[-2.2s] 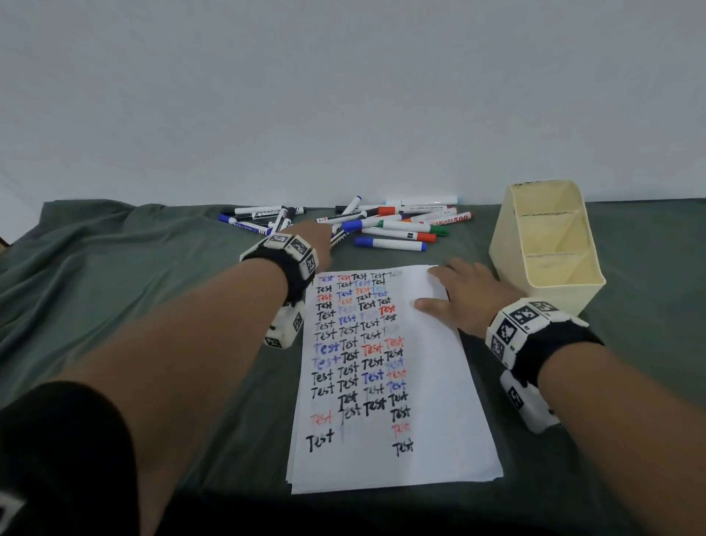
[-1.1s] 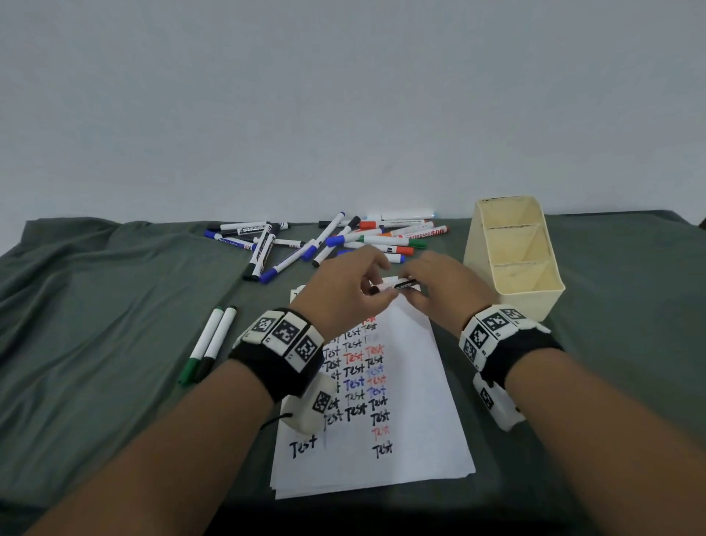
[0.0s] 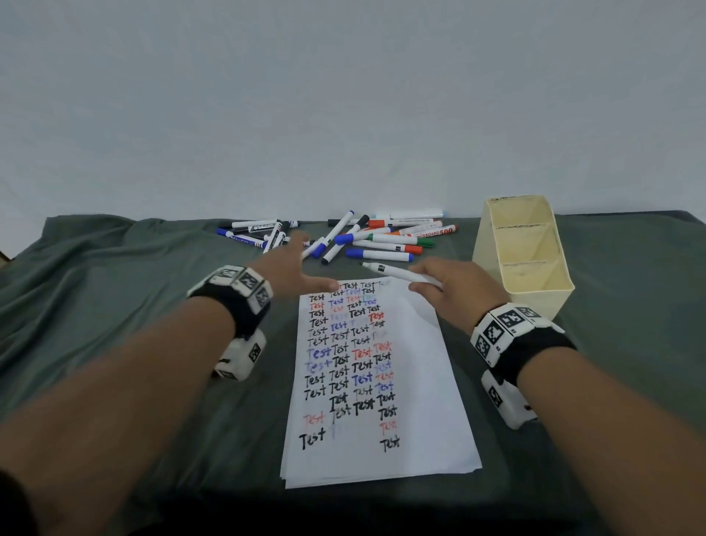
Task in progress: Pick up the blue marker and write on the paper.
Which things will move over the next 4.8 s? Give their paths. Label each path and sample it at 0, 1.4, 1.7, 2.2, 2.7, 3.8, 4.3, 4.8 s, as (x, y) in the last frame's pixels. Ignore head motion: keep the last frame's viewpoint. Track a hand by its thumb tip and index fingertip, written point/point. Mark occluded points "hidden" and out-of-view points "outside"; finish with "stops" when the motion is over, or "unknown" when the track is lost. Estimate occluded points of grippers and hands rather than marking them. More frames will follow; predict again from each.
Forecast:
black marker with white barrel: (402, 274) (421, 266) (439, 230) (415, 254) (417, 256) (421, 255) (424, 255) (428, 255)
left hand: (340, 287)/(316, 244) (356, 355)/(345, 292) stops
right hand: (412, 282)/(409, 277) (420, 285)/(403, 255) (429, 218)/(427, 232) (387, 269)/(396, 262) (389, 270)/(396, 265) (393, 272)/(398, 266) (396, 270)/(401, 264) (398, 267)/(403, 263)

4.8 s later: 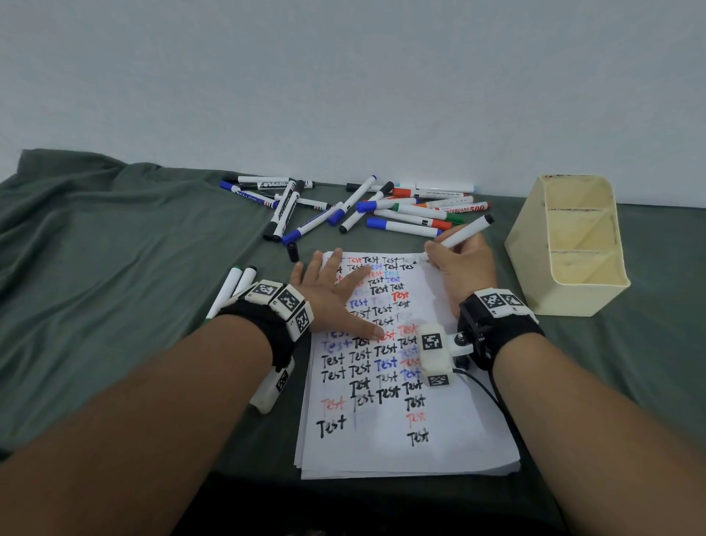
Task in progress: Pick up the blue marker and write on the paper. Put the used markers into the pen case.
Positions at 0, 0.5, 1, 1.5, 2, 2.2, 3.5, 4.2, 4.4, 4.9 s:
black marker with white barrel: (464, 233) (470, 233) (486, 253) (464, 259) (452, 258) (446, 259) (429, 265) (624, 115) (578, 170) (557, 182)
black marker cap: (292, 252) (292, 252) (292, 252) (292, 252) (311, 252) (349, 250) (385, 262) (576, 158) hidden hidden
left hand: (381, 336)/(366, 266) (380, 336)/(367, 266) (380, 336)/(367, 266) (378, 303)/(365, 264) (301, 249)/(301, 247) (341, 249)/(341, 246) (382, 280)/(375, 244) (378, 306)/(359, 257) stops
right hand: (429, 244)/(436, 239) (433, 245)/(440, 239) (452, 250)/(462, 248) (454, 257)/(462, 252) (448, 261)/(451, 252) (453, 262)/(456, 254) (439, 264)/(445, 259) (644, 100)/(688, 25) (595, 158)/(588, 125) (412, 256)/(418, 211)

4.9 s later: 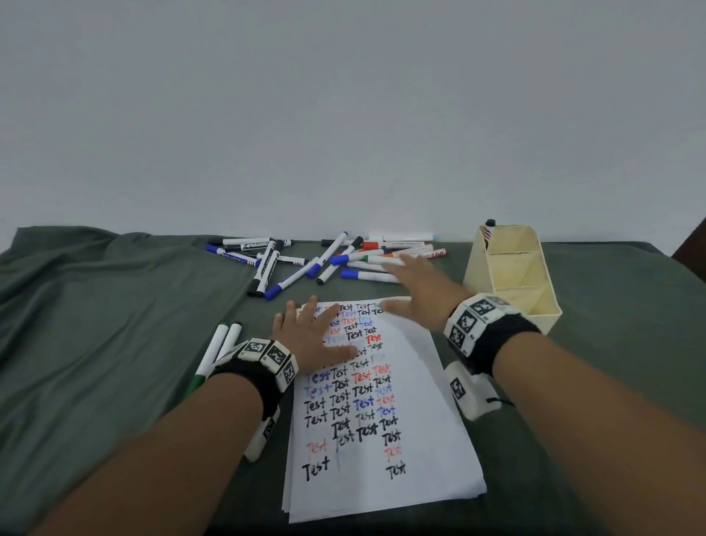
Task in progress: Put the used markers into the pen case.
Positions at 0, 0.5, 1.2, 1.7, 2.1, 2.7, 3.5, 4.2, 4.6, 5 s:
blue marker with printed label: (292, 279) (292, 279) (297, 276) (352, 267) (365, 291) (371, 280) (380, 263) (440, 269) (424, 282) (414, 285)
blue marker cap: (272, 292) (272, 292) (302, 282) (327, 274) (311, 282) (290, 292) (276, 307) stops
left hand: (356, 350)/(335, 304) (341, 321)/(320, 296) (278, 283)/(278, 280) (337, 272)/(346, 261) (353, 289)/(347, 293) (279, 298)/(286, 290) (352, 374)/(344, 312) stops
right hand: (379, 302)/(382, 262) (363, 347)/(366, 302) (363, 340)/(366, 304) (377, 299)/(379, 243) (382, 292)/(378, 287) (384, 289)/(389, 285) (397, 295)/(375, 272) (414, 263)/(422, 265) (388, 296)/(394, 293) (381, 302)/(386, 300)

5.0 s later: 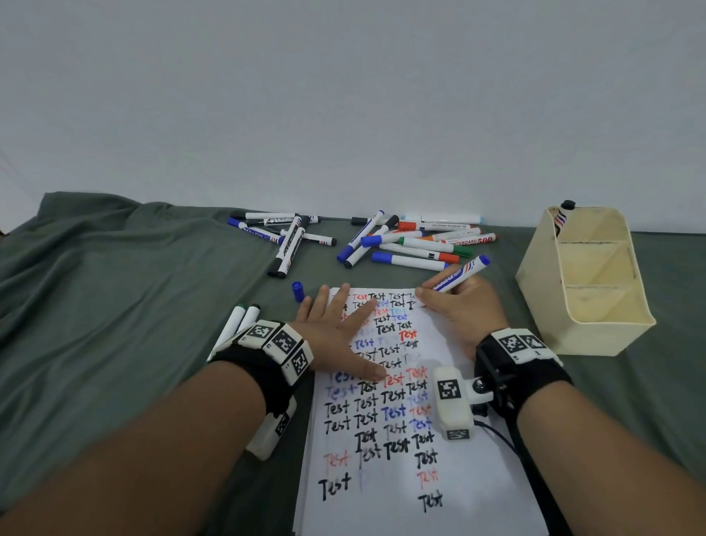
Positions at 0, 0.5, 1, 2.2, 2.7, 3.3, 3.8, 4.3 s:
blue marker with printed label: (459, 275) (456, 276) (466, 276) (475, 275) (475, 274) (471, 292) (457, 304) (444, 304)
blue marker cap: (298, 291) (298, 291) (298, 291) (298, 291) (298, 291) (298, 291) (329, 290) (362, 290)
left hand: (384, 379)/(374, 301) (384, 379)/(374, 300) (384, 379)/(374, 301) (386, 379)/(374, 300) (384, 378)/(373, 300) (381, 376)/(372, 299) (313, 298)/(314, 285) (349, 282)/(352, 286)
right hand: (418, 293)/(424, 291) (417, 292)/(422, 291) (422, 291)/(429, 289) (432, 289)/(438, 286) (432, 291)/(439, 286) (421, 295)/(439, 294) (445, 301)/(443, 297) (432, 303)/(435, 293)

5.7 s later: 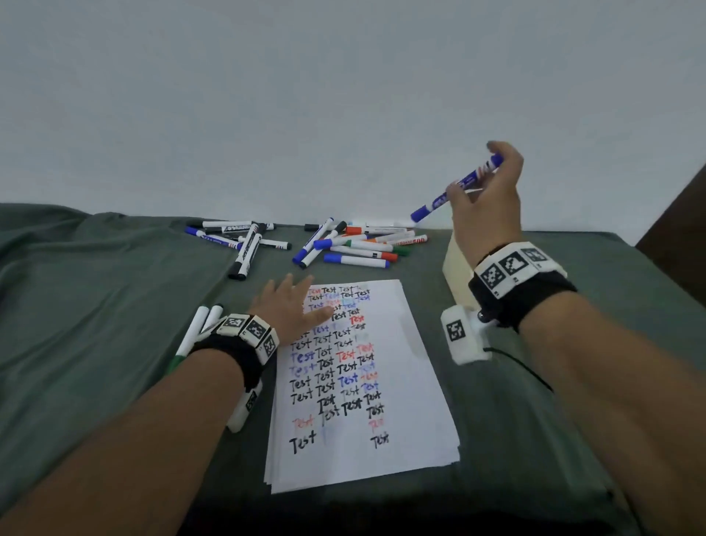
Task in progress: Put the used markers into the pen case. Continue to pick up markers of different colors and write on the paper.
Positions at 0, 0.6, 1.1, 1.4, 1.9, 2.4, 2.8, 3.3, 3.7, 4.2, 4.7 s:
blue marker with printed label: (460, 187) (472, 211) (471, 224) stops
blue marker with plain white barrel: (341, 240) (341, 240) (341, 240) (341, 240) (347, 239) (323, 243) (360, 277) (360, 277) (364, 268) (372, 269) (366, 283)
blue marker cap: (323, 243) (323, 243) (323, 243) (323, 243) (330, 242) (301, 247) (342, 276) (293, 281) (257, 284) stops
left hand: (331, 309)/(308, 277) (327, 321)/(306, 284) (328, 323)/(307, 284) (333, 320)/(308, 286) (331, 248)/(325, 236) (293, 252)/(291, 252) (342, 282)/(341, 275) (341, 298)/(316, 243) (251, 288)/(253, 282) (277, 289)/(269, 272) (333, 358)/(320, 291)
right hand: (457, 186)/(487, 147) (474, 220)/(479, 223) (364, 311)/(372, 275) (356, 325)/(366, 285) (353, 316)/(367, 288) (360, 296)/(367, 255) (380, 284)/(371, 266) (370, 288)/(375, 290) (370, 288)/(366, 263) (376, 284)/(363, 252) (369, 282)/(358, 281)

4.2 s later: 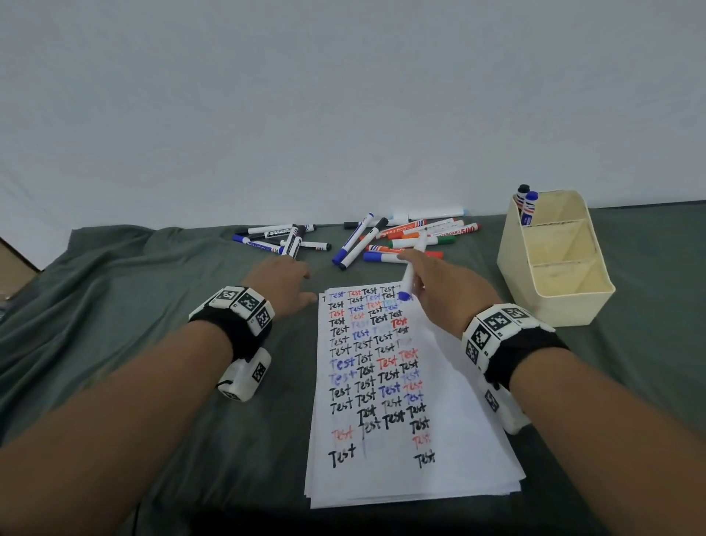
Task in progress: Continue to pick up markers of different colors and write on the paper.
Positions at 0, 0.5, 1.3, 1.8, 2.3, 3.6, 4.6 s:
blue marker with plain white barrel: (411, 269) (405, 284) (430, 254) (431, 275) (431, 275) (432, 276) (439, 274)
left hand: (315, 294)/(308, 276) (374, 365)/(360, 293) stops
right hand: (417, 284)/(401, 250) (409, 283)/(398, 282) (416, 250)/(407, 259) (420, 274)/(421, 283) (419, 275)/(415, 284) (417, 278)/(421, 283) (425, 275)/(426, 284)

